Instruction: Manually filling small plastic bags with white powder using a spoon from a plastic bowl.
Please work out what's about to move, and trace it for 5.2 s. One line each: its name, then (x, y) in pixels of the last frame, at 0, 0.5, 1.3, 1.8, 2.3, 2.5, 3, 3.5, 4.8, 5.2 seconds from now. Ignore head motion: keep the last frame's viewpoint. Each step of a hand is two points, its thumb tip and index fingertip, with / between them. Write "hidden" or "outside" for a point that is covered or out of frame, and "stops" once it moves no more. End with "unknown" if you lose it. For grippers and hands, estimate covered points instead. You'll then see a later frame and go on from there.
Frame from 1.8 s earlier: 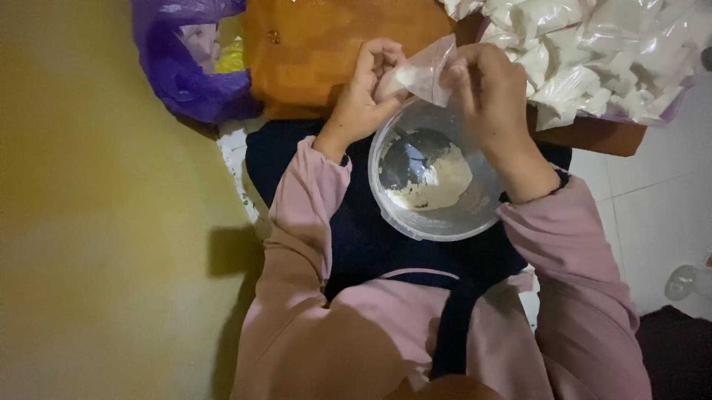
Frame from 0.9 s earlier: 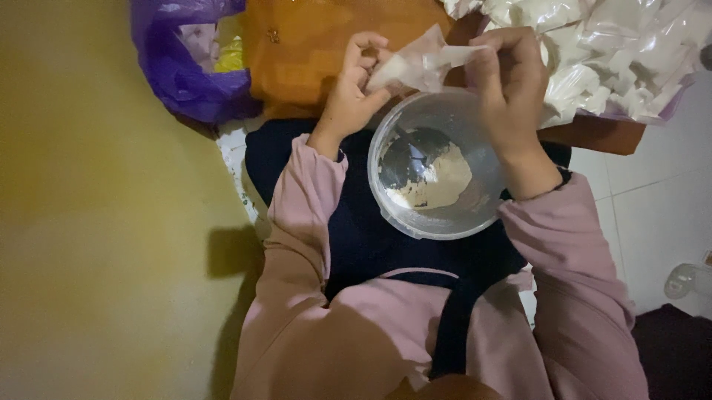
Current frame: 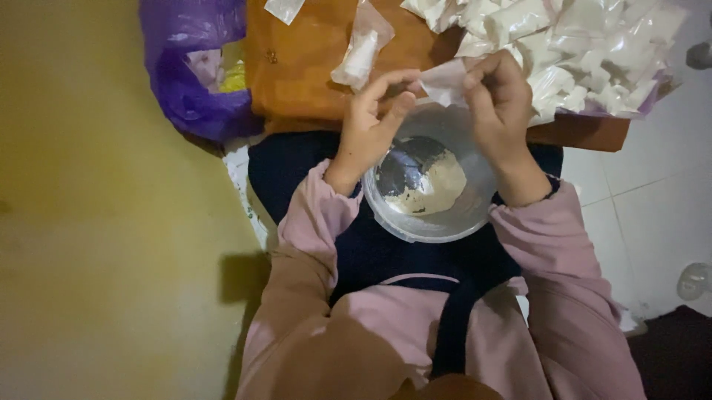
small clear plastic bag: (444, 82) (437, 107) (436, 136) (435, 140) (430, 136) (433, 134) (424, 142) (439, 124) (435, 148) (436, 146)
left hand: (414, 99)/(418, 77) (413, 107)/(401, 91) (423, 139)/(426, 136) (423, 138)/(426, 135) (421, 134)/(425, 133) (421, 133)/(425, 131) (421, 135)/(428, 134) (404, 128)/(403, 118) (445, 169)/(438, 134) (447, 161)/(436, 138)
right hand: (470, 83)/(474, 82) (456, 138)/(457, 137) (453, 135)/(455, 123) (455, 135)/(456, 131) (446, 135)/(450, 129) (448, 133)/(453, 119) (431, 147)/(431, 144) (459, 130)/(465, 130) (438, 168)/(439, 165) (457, 169)/(432, 145)

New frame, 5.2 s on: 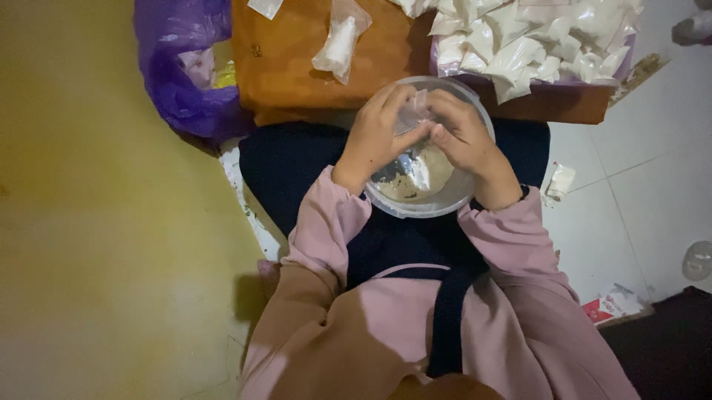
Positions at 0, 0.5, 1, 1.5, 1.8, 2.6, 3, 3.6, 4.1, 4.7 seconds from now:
small clear plastic bag: (415, 108) (391, 96) (391, 99) (391, 102) (392, 106) (395, 111) (391, 106) (406, 117) (405, 121) (411, 120)
long metal spoon: hidden hidden hidden hidden hidden (401, 169) (457, 124) (512, 94) (483, 106) (452, 130)
left hand: (427, 123)/(414, 99) (412, 108)/(392, 84) (412, 112)/(391, 79) (412, 117)/(392, 83) (415, 121)/(394, 87) (416, 125)/(399, 92) (413, 121)/(395, 89) (425, 136)/(414, 102) (425, 137)/(416, 112) (429, 140)/(412, 114)
right hand: (435, 127)/(412, 109) (430, 107)/(429, 105) (411, 134)/(405, 121) (413, 124)/(420, 124) (434, 124)/(436, 123) (417, 156)/(414, 157) (482, 118)/(476, 108) (585, 76)/(587, 67) (527, 91)/(527, 91) (472, 127)/(467, 132)

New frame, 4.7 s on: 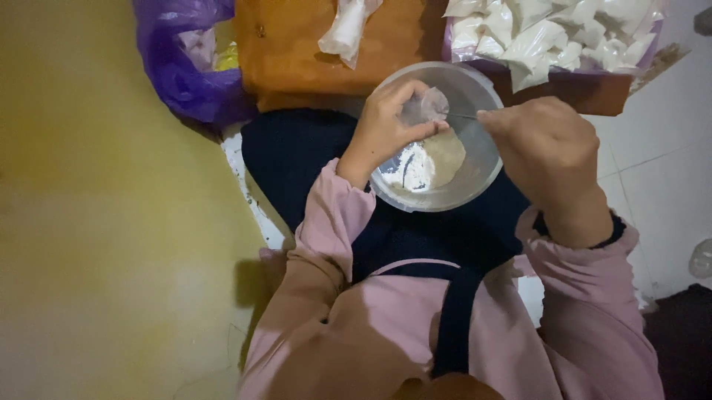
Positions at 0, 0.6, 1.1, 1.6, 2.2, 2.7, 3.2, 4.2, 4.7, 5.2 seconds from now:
small clear plastic bag: (425, 107) (421, 104) (407, 93) (410, 96) stops
long metal spoon: (471, 117) (494, 109) (448, 124) (428, 146) (412, 159) (455, 122) (522, 90) (519, 87) (426, 132) (426, 151)
left hand: (444, 128)/(427, 100) (439, 124)/(429, 92) (430, 106)/(416, 87) (431, 111)/(419, 87) (435, 114)/(422, 89) (434, 114)/(418, 88) (436, 120)/(418, 96) (433, 118)/(424, 92) stops
right hand: (492, 115)/(487, 119) (522, 98)/(530, 110) (467, 134)/(455, 119) (445, 139)/(439, 138) (425, 155)/(417, 153) (489, 114)/(480, 101) (595, 82)/(589, 67) (567, 87)/(570, 103) (440, 138)/(434, 126) (437, 145)/(442, 146)

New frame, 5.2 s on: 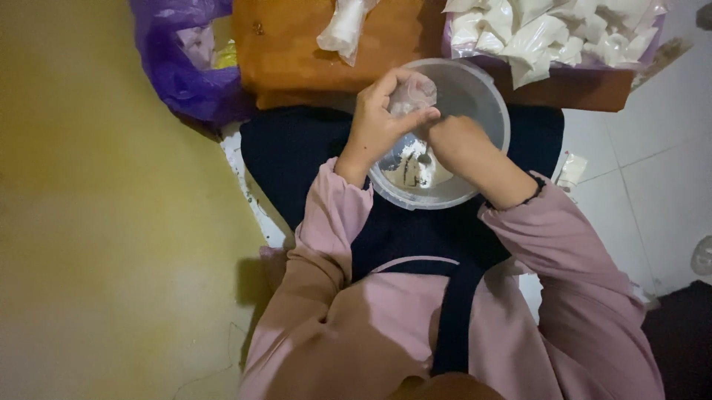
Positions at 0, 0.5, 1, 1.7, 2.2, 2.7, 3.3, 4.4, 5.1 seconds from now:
small clear plastic bag: (413, 96) (414, 97) (412, 97) (402, 96) (412, 104) (410, 97) (416, 110) (418, 104) (417, 104)
long metal spoon: (427, 148) (420, 161) (417, 156) (518, 86) (488, 98) (502, 83) hidden (437, 151) (424, 164)
right hand: (438, 142)/(443, 143) (425, 153)/(420, 150) (432, 148)/(423, 147) (589, 74)/(583, 58) (526, 89)/(531, 98) (553, 84)/(544, 90) (450, 106)/(451, 122) (450, 142)/(440, 142) (442, 161)/(432, 161)

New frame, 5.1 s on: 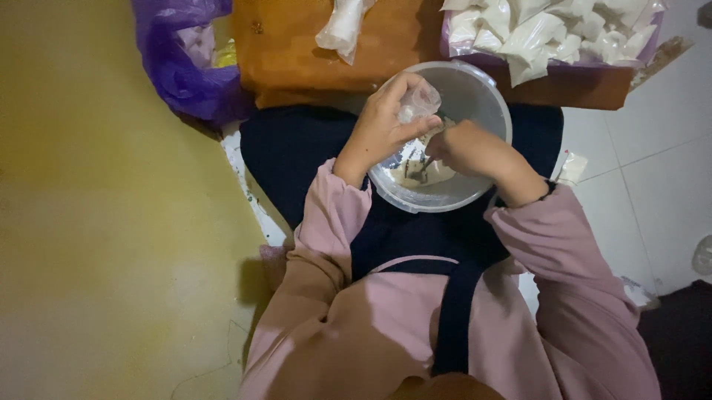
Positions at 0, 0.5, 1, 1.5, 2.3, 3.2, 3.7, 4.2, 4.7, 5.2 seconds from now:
small clear plastic bag: (418, 103) (410, 104) (415, 106) (419, 111) (415, 105) (415, 100) (415, 99) (409, 99) (398, 89) (403, 92)
long metal spoon: (426, 164) (432, 137) (522, 91) (511, 91) (475, 110) (484, 103) (483, 100) (541, 81) (442, 133) (440, 151)
left hand: (439, 123)/(426, 96) (431, 123)/(419, 96) (431, 127)/(423, 101) (436, 133)/(427, 105) (434, 125)/(426, 96) (431, 121)/(424, 91) (431, 121)/(423, 90) (428, 118)/(419, 97) (411, 96)/(408, 74) (421, 105)/(411, 80)
right hand: (444, 161)/(433, 161) (462, 126)/(455, 122) (586, 76)/(587, 63) (573, 68)/(579, 67) (504, 112)/(501, 119) (513, 100)/(516, 107) (516, 94)/(515, 100) (613, 75)/(617, 73) (460, 129)/(455, 124) (451, 141)/(448, 142)

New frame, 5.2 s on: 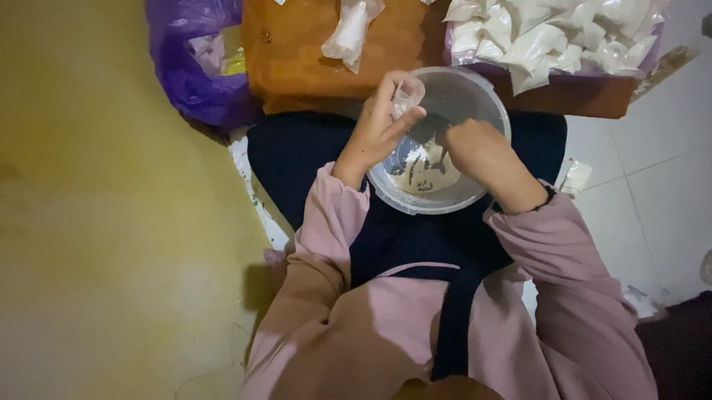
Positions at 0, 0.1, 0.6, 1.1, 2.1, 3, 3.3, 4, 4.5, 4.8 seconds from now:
small clear plastic bag: (406, 97) (407, 97) (405, 99) (406, 99) (416, 110) (414, 105) (410, 98) (415, 107) (426, 140) (412, 130)
long metal spoon: (443, 156) (440, 164) (423, 154) (505, 97) (504, 96) (482, 111) (440, 121) (447, 141) (444, 151) (442, 159)
left hand: (424, 110)/(414, 86) (424, 112)/(415, 88) (426, 118)/(413, 87) (430, 124)/(416, 90) (435, 134)/(423, 98) (433, 125)/(421, 103) (431, 113)/(420, 97) (439, 123)/(427, 97) (441, 154)/(433, 130) (436, 145)/(422, 119)
right hand: (454, 146)/(451, 147) (454, 153)/(445, 156) (448, 139)/(440, 137) (560, 77)/(559, 66) (555, 81)/(551, 81) (512, 106)/(509, 102) (457, 123)/(458, 120) (465, 128)/(470, 147) (461, 137)/(465, 152) (454, 137)/(463, 154)

